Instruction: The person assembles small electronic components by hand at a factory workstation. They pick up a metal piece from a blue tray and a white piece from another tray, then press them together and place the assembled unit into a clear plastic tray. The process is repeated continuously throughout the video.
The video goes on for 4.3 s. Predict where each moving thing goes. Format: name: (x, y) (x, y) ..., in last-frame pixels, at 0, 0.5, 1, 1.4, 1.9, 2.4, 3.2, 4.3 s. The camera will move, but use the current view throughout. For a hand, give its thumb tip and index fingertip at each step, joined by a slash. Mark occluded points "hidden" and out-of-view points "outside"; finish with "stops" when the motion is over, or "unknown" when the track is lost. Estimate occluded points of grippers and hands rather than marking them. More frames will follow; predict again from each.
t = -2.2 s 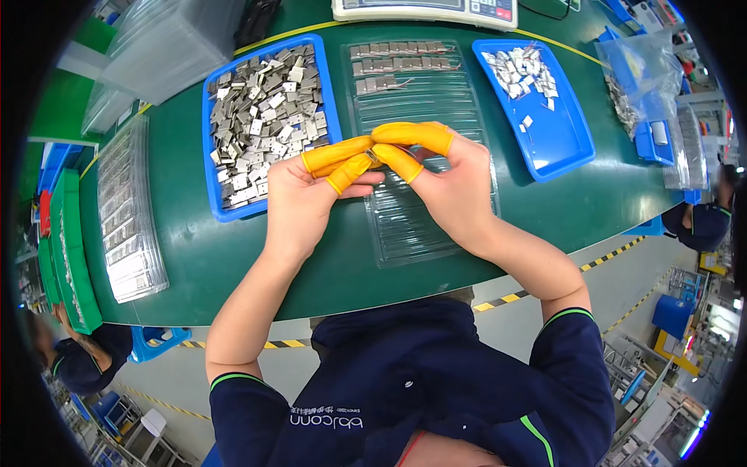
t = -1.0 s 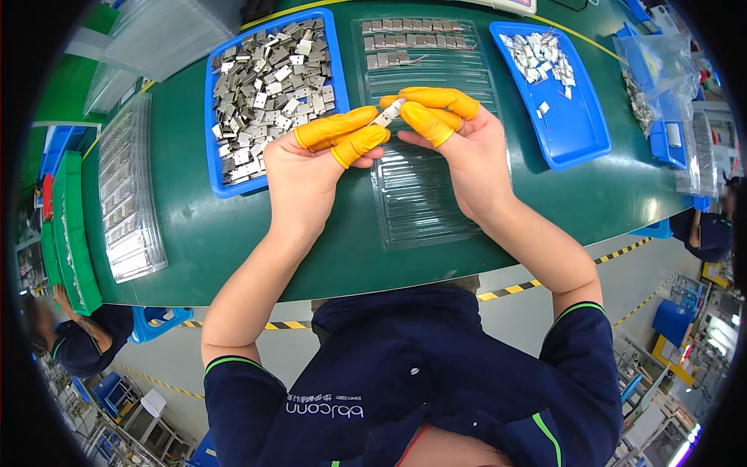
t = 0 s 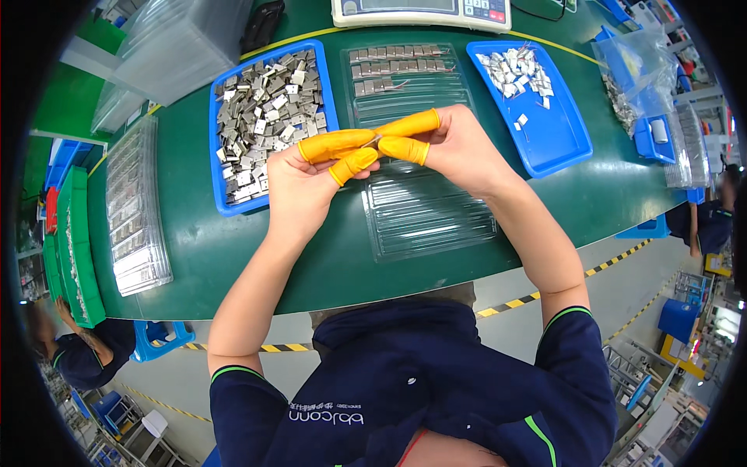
metal connector shell: (375, 140) (395, 62) (358, 98) (331, 129) (334, 131) (400, 81) stops
left hand: (366, 158)/(367, 131) (335, 138)/(337, 121) (348, 143)/(351, 144) (336, 142)/(335, 142) (340, 142)/(341, 146) (333, 137)/(338, 124) (293, 127)/(284, 110) (341, 138)/(337, 115)
right hand: (388, 151)/(379, 136) (405, 76)/(408, 65) (368, 143)/(363, 123) (370, 135)/(352, 105) (364, 144)/(361, 123) (434, 83)/(420, 70) (519, 117)/(520, 105) (459, 82)/(449, 64)

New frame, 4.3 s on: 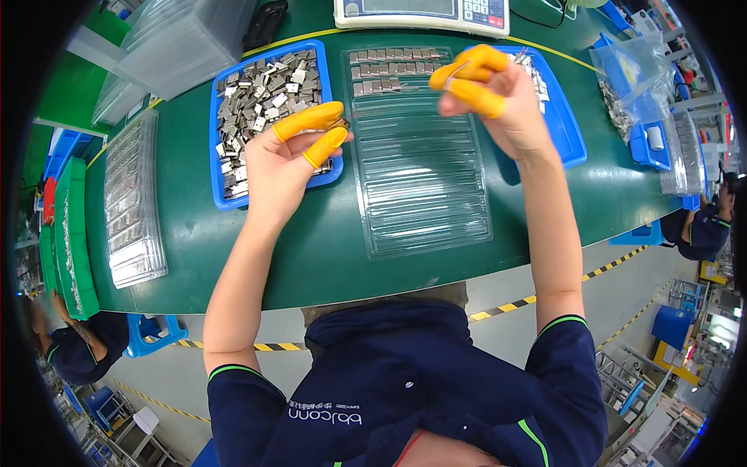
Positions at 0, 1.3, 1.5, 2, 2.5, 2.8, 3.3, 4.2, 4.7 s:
metal connector shell: (342, 123) (362, 136) (364, 137) (373, 146) (372, 146) (380, 88) (405, 85) stops
white wired insert: (449, 83) (382, 127) (374, 137) (382, 146) hidden hidden hidden hidden hidden
white wired insert: (513, 121) (513, 121) (513, 121) (513, 121) (513, 121) (513, 121) (513, 121) (516, 122) (502, 70)
left hand: (337, 137)/(334, 115) (351, 149)/(347, 127) (352, 151)/(346, 128) (357, 156)/(357, 134) (360, 153)/(360, 133) (337, 132)/(332, 110) (333, 140)/(334, 121) (256, 135)/(241, 125) (246, 129)/(246, 117)
right hand: (454, 85)/(446, 67) (394, 130)/(388, 112) (385, 139)/(379, 125) (389, 148)/(383, 126) (379, 148)/(376, 135) (396, 97)/(397, 81) (419, 91)/(417, 79) (518, 131)/(518, 119) (511, 77)/(505, 67)

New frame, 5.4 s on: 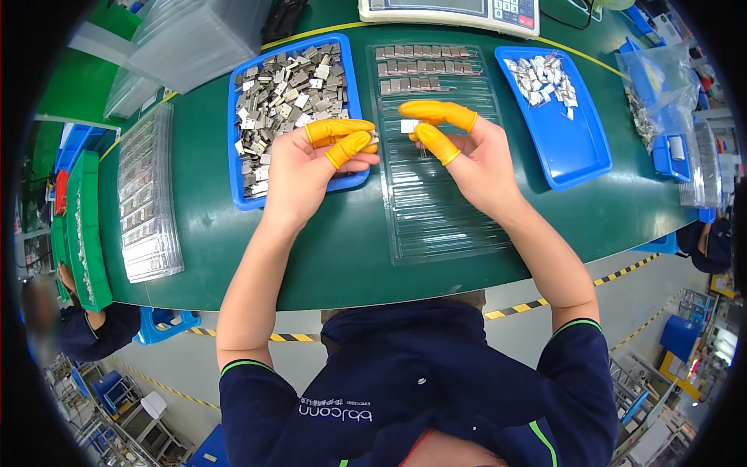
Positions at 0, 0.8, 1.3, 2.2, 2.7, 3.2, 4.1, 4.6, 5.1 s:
metal connector shell: (373, 138) (389, 146) (398, 152) (445, 85) stops
white wired insert: (409, 126) (401, 146) hidden hidden hidden hidden hidden hidden hidden
metal connector shell: hidden hidden hidden hidden hidden hidden hidden (357, 131) (393, 149)
white wired insert: hidden hidden hidden hidden hidden hidden (606, 68) (446, 110) (418, 137)
left hand: (359, 139)/(365, 130) (374, 151)/(377, 137) (381, 156)/(384, 139) (337, 120)/(342, 94) (288, 110)/(285, 84) (306, 122)/(291, 103) (312, 112)/(316, 93) (347, 134)/(362, 115) (386, 162)/(384, 131)
right hand: (421, 134)/(412, 111) (415, 150)/(410, 131) (417, 158)/(414, 135) (453, 89)/(458, 80) (495, 77)/(494, 62) (575, 111)/(584, 103) (604, 75)/(606, 67) (458, 114)/(453, 98) (434, 142)/(425, 128)

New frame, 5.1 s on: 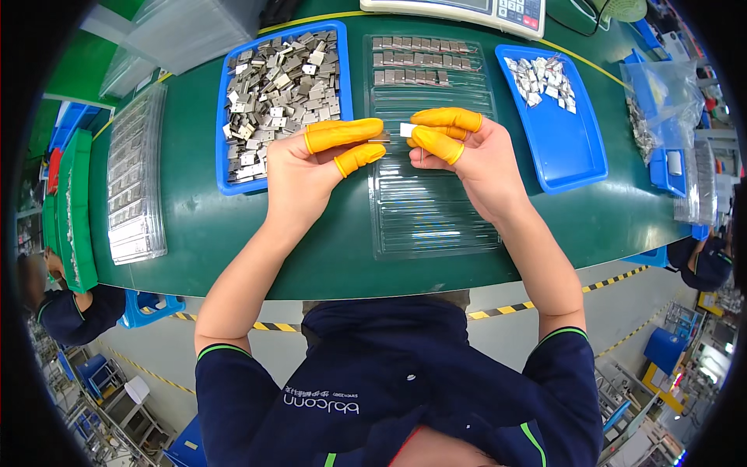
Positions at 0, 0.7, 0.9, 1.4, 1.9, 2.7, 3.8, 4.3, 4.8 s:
metal connector shell: (381, 140) (392, 160) (398, 175) (454, 71) (448, 79) stops
white wired insert: (407, 130) (406, 162) (409, 176) hidden hidden hidden hidden hidden hidden
metal connector shell: hidden hidden hidden hidden hidden hidden (396, 109) (397, 114) (413, 136)
white wired insert: hidden hidden hidden hidden hidden hidden (423, 101) (407, 119) (416, 139)
left hand: (372, 153)/(372, 122) (381, 168)/(382, 145) (387, 178)/(390, 157) (353, 130)/(352, 101) (309, 110)/(313, 91) (292, 107)/(284, 97) (379, 127)/(378, 105) (378, 129)/(377, 107) (391, 146)/(393, 124)
right hand: (423, 136)/(416, 121) (407, 167)/(400, 141) (405, 180)/(398, 164) (467, 77)/(470, 64) (466, 87)/(461, 76) (524, 101)/(533, 93) (429, 111)/(423, 96) (420, 129)/(413, 112) (422, 147)/(413, 124)

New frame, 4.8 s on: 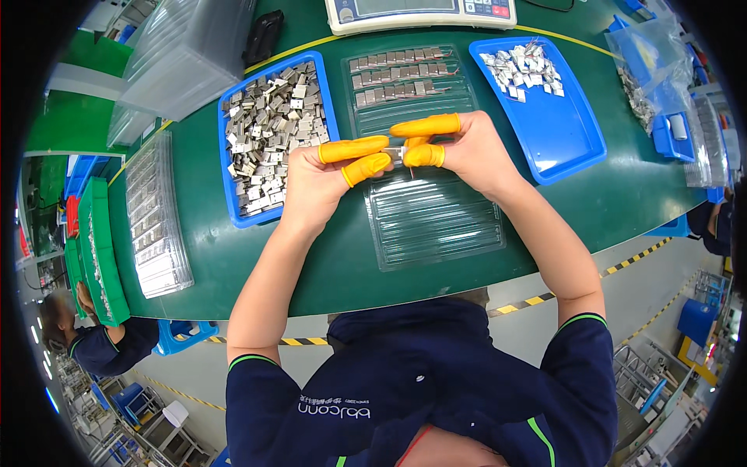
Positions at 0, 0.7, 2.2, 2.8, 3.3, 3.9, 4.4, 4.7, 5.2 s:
metal connector shell: (394, 154) (442, 84) stops
metal connector shell: hidden hidden (327, 112) (364, 127) (375, 134) (385, 152) (374, 139) (366, 130) (368, 132)
white wired insert: hidden hidden (514, 54) (399, 113) (387, 133) hidden hidden hidden hidden
left hand: (380, 164)/(380, 142) (392, 165)/(395, 143) (311, 114)/(320, 99) (346, 138)/(351, 121) (364, 143)/(364, 125) (371, 162)/(376, 143) (380, 154)/(380, 152) (364, 145)/(369, 137) (372, 152)/(373, 139)
right hand: (409, 160)/(399, 138) (457, 82)/(460, 68) (519, 63)/(523, 52) (404, 122)/(393, 100) (401, 141)/(398, 120) (394, 155)/(389, 142) (400, 159)/(383, 130) (420, 138)/(400, 103) (397, 145)/(386, 131)

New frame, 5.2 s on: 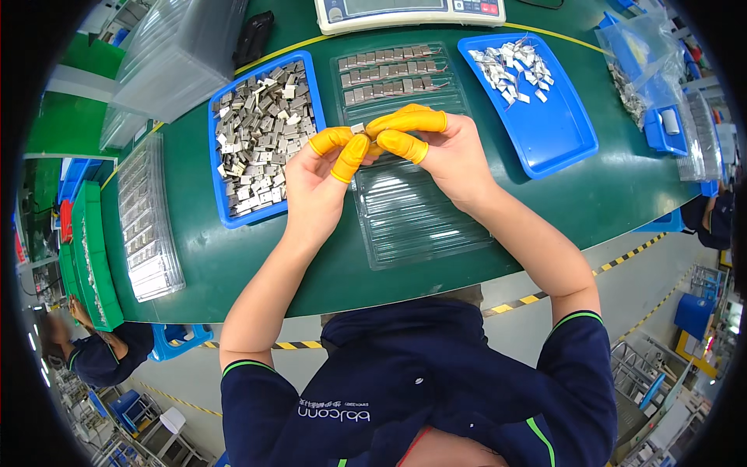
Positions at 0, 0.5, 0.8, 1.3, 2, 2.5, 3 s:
metal connector shell: (357, 128) (349, 123) (362, 131) (369, 135) (375, 138) (350, 134) (363, 135)
left hand: (361, 149)/(362, 136) (348, 142)/(355, 128) (362, 152)/(365, 139) (370, 156)/(364, 145) (378, 156)/(368, 146) (353, 149)/(352, 140) (352, 151)/(358, 147)
right hand: (386, 141)/(375, 127) (384, 147)/(378, 125) (383, 146)/(375, 134) (398, 147)/(390, 134) (405, 144)/(395, 132) (389, 157)/(382, 139) (402, 141)/(388, 126)

